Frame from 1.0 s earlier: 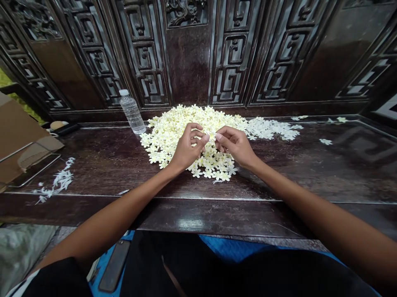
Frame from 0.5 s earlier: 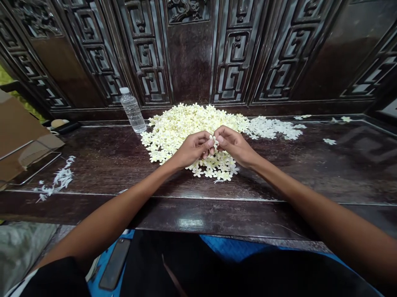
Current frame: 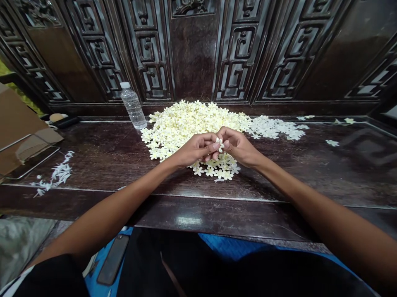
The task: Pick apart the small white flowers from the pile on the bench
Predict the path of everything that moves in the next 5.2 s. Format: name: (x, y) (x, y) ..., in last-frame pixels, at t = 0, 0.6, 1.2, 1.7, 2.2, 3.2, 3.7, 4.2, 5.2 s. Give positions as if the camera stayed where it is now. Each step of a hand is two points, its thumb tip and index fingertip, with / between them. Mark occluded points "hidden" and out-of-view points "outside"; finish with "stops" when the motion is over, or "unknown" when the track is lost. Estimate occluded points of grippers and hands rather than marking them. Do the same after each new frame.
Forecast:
small white flower: (220, 144) (217, 144) (214, 141) (219, 142) (217, 140) (218, 143) (210, 138) (215, 139) (213, 140)
left hand: (226, 148)/(220, 149) (229, 148)/(215, 151) (219, 144)/(212, 149) (222, 143)/(219, 147) (219, 144)/(216, 148) (218, 144)/(213, 149) (213, 136)/(209, 140) (217, 141)/(218, 141) (217, 142)/(213, 147)
right hand: (222, 146)/(219, 144) (215, 150)/(220, 152) (216, 142)/(220, 147) (222, 133)/(221, 144) (214, 140)/(217, 143) (220, 134)/(220, 144) (211, 139)/(216, 142) (216, 136)/(212, 139) (216, 135)/(210, 144)

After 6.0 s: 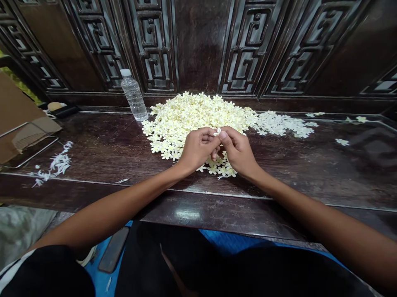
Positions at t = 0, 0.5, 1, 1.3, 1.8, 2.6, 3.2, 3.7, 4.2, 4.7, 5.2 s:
small white flower: (218, 132) (225, 137) (219, 133) (221, 134) (221, 137) (222, 134) (217, 131) (219, 135) (216, 133) (222, 136) (218, 133)
left hand: (230, 135)/(221, 142) (232, 139)/(224, 145) (218, 136)/(219, 138) (218, 137)/(222, 137) (217, 140)/(218, 144) (222, 137)/(219, 142) (219, 131)/(215, 133) (215, 136)/(218, 137) (227, 136)/(215, 142) (226, 139)/(219, 145) (219, 136)/(213, 140)
right hand: (220, 132)/(217, 143) (229, 124)/(228, 144) (222, 127)/(215, 134) (223, 127)/(214, 133) (220, 135)/(220, 139) (227, 124)/(221, 138) (219, 129)/(222, 133) (218, 129)/(218, 135) (217, 132)/(216, 135) (224, 127)/(227, 142) (220, 130)/(223, 137)

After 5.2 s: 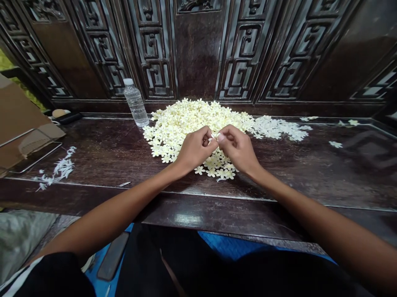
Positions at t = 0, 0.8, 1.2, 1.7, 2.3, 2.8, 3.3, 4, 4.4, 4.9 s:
small white flower: (215, 137) (220, 137) (218, 135) (218, 137) (226, 140) (217, 136) (223, 138) (219, 135) (217, 137) (217, 142)
left hand: (216, 140)/(211, 144) (217, 136)/(215, 141) (217, 138)/(213, 145) (221, 140)/(215, 149) (222, 141)/(219, 147) (216, 139)/(215, 143) (226, 142)/(219, 149) (222, 134)/(214, 140) (219, 133)/(212, 142) (219, 138)/(212, 154)
right hand: (217, 134)/(220, 141) (221, 129)/(219, 137) (217, 136)/(220, 141) (223, 131)/(224, 145) (229, 123)/(225, 139) (219, 132)/(220, 139) (223, 129)/(226, 147) (212, 137)/(218, 141) (214, 138)/(219, 147) (217, 145)/(220, 154)

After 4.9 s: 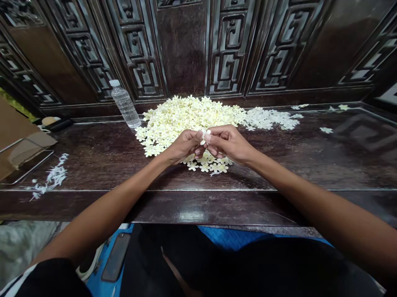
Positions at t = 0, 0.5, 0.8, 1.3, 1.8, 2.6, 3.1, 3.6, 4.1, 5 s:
left hand: (206, 133)/(202, 149) (214, 133)/(205, 145) (212, 131)/(204, 143) (206, 125)/(200, 140) (207, 130)/(202, 138) (201, 123)/(204, 133) (208, 128)/(204, 138) (206, 137)/(203, 144) (207, 142)/(203, 149) (215, 145)/(205, 150)
right hand: (204, 139)/(209, 148) (201, 135)/(215, 145) (202, 133)/(215, 145) (204, 133)/(208, 143) (210, 131)/(207, 143) (208, 130)/(207, 146) (210, 125)/(213, 140) (205, 131)/(217, 142) stops

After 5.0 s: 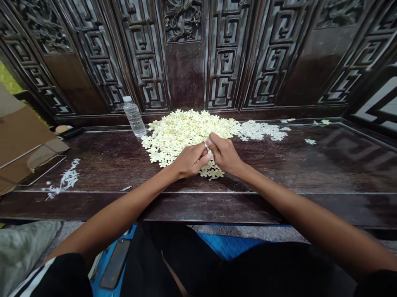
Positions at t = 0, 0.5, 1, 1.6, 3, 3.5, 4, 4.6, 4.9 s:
left hand: (212, 153)/(205, 157) (211, 141)/(202, 154) (210, 140)/(207, 159) (209, 138)/(204, 145) (209, 136)/(206, 150) (208, 137)/(204, 147) stops

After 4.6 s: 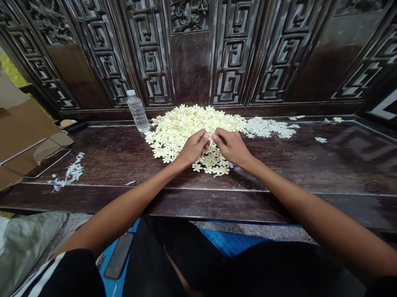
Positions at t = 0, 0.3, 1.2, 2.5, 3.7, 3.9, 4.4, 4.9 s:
right hand: (210, 135)/(219, 143) (210, 135)/(218, 143) (212, 133)/(222, 144) (214, 132)/(216, 138) (215, 132)/(216, 139) (216, 128)/(219, 140) (211, 135)/(215, 141) (215, 129)/(220, 142)

